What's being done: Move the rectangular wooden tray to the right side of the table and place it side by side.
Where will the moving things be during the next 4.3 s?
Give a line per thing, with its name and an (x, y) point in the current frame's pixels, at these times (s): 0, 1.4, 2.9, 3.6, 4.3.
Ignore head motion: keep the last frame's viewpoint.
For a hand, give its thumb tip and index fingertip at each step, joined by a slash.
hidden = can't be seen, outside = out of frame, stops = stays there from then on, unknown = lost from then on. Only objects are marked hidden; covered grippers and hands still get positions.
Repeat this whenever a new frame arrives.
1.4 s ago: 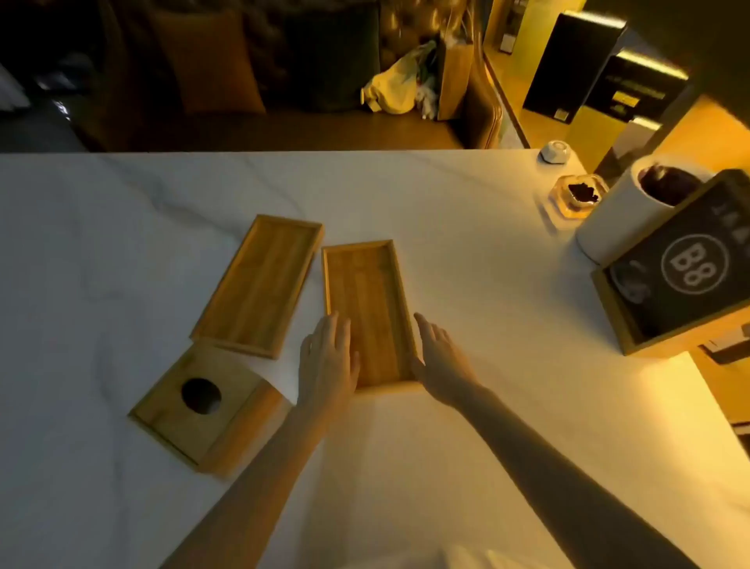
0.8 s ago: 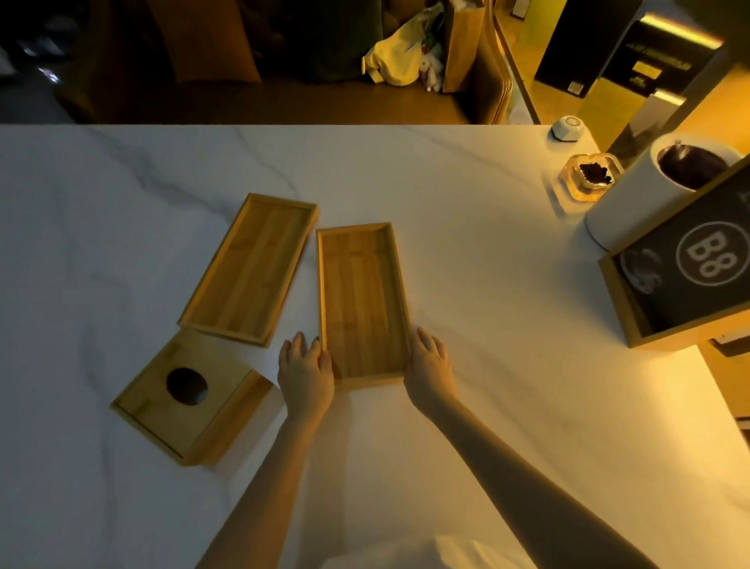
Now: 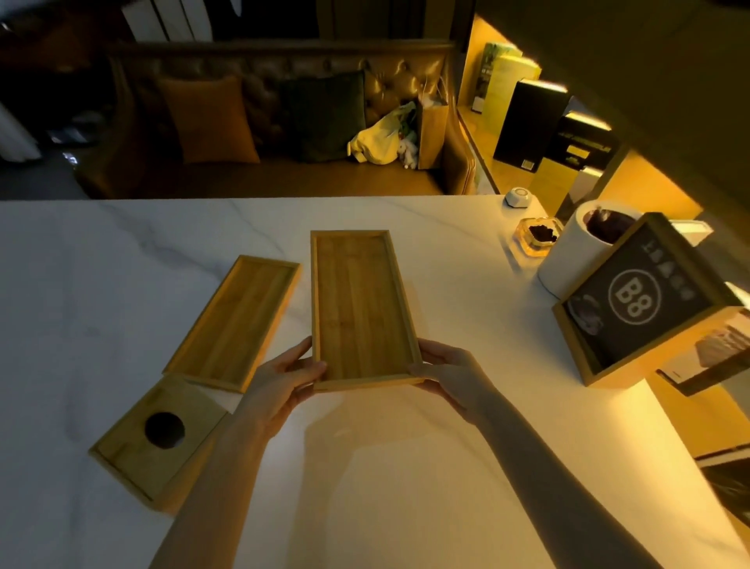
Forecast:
rectangular wooden tray: (360, 306) (522, 310) (519, 311) (526, 311) (526, 311)
left hand: (322, 368)/(320, 340) (494, 346)/(487, 329) (503, 351)/(493, 350) (509, 373)/(496, 338) (511, 372)/(498, 339)
right hand: (405, 369)/(408, 342) (560, 364)/(563, 340) (561, 361)/(560, 352) (529, 396)/(549, 365) (533, 394)/(550, 365)

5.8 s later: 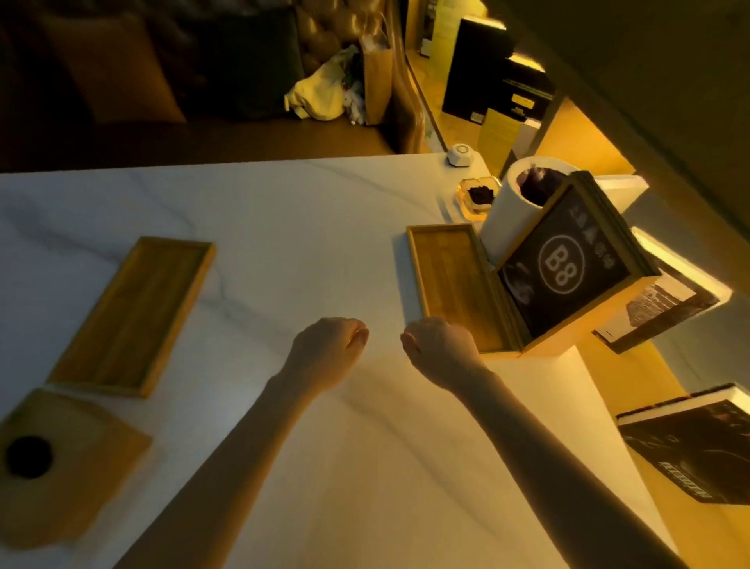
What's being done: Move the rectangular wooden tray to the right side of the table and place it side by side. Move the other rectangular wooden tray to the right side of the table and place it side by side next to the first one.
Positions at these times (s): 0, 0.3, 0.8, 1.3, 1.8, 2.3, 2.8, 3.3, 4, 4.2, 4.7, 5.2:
rectangular wooden tray: (138, 312) (138, 312) (138, 312) (155, 316) (152, 313) (148, 291) (216, 261) (334, 256) (360, 287) (363, 287) stops
left hand: (365, 327)/(359, 328) (214, 305)/(219, 311) (99, 333)/(70, 291) (93, 339)/(94, 327) (86, 339)/(95, 330) (78, 309)/(92, 298) (143, 285)/(149, 263) (281, 285)/(282, 262) (319, 308)/(318, 289) (321, 310)/(321, 292) (328, 313)/(324, 298) (330, 316)/(323, 300)
right hand: (398, 327)/(407, 334) (294, 301)/(304, 305) (173, 349)/(188, 313) (136, 361)/(172, 323) (142, 345)/(160, 332) (165, 324)/(180, 291) (257, 298)/(261, 263) (372, 310)/(373, 269) (395, 329)/(396, 299) (397, 330)/(401, 302) (407, 327)/(403, 311) (408, 331)/(403, 317)

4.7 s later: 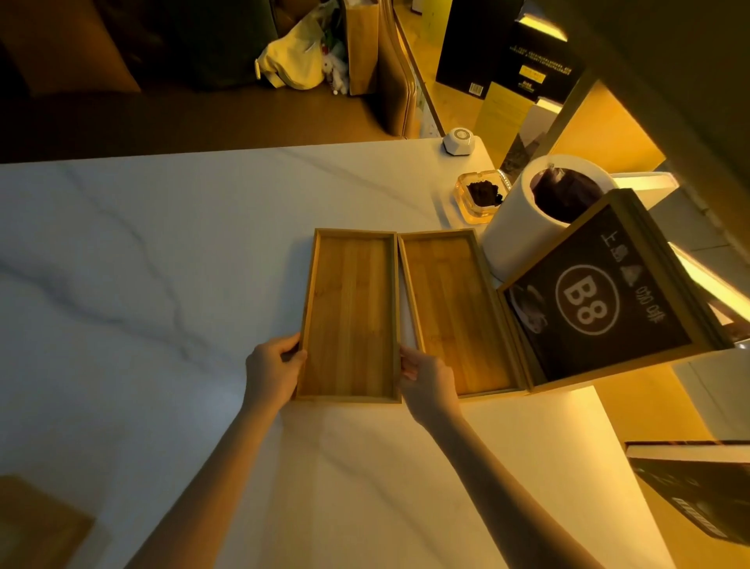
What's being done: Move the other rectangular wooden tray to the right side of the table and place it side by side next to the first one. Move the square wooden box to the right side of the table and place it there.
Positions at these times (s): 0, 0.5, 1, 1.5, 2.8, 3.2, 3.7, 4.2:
rectangular wooden tray: (353, 313) (353, 314) (354, 316) (356, 319) stops
left hand: (305, 351)/(301, 330) (307, 353)/(299, 332) (318, 402)/(299, 361) (324, 413)/(301, 372) (343, 423)/(319, 381) (342, 422)/(321, 379) (336, 427)/(322, 389) (104, 507)/(115, 506)
right hand: (399, 366)/(394, 343) (401, 369)/(394, 350) (368, 439)/(387, 389) (376, 444)/(394, 395) (399, 448)/(413, 398) (404, 448)/(415, 399) (409, 426)/(410, 390) (249, 415)/(237, 423)

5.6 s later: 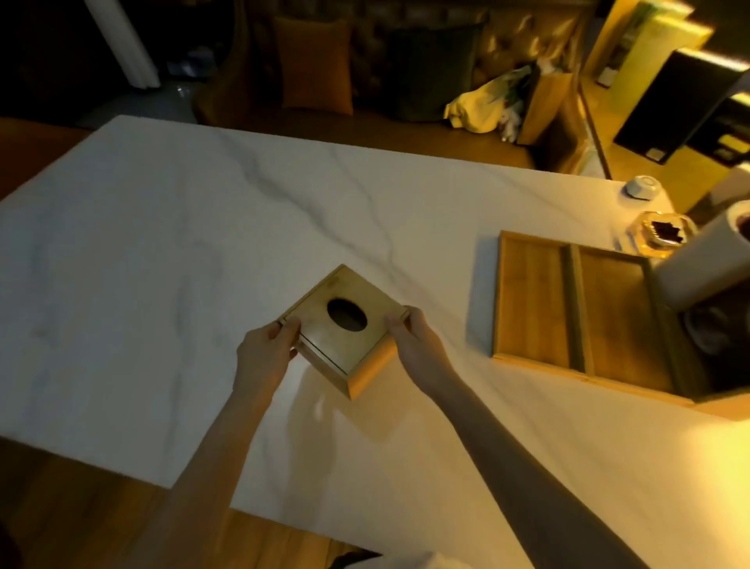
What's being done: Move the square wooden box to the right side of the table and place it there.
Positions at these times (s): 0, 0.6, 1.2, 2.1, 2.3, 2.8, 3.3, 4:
square wooden box with oval hole: (347, 325) (591, 364) (698, 487) (691, 489) (689, 488) (694, 491) (728, 464) outside
left hand: (296, 318)/(305, 328) (548, 335)/(532, 369) (663, 449)/(645, 468) (664, 450)/(624, 406) (665, 445)/(631, 400) (668, 448)/(662, 477) (707, 422)/(695, 445) (730, 420)/(716, 442)
right hand: (386, 309)/(388, 314) (666, 371)/(664, 363) outside outside outside outside outside outside

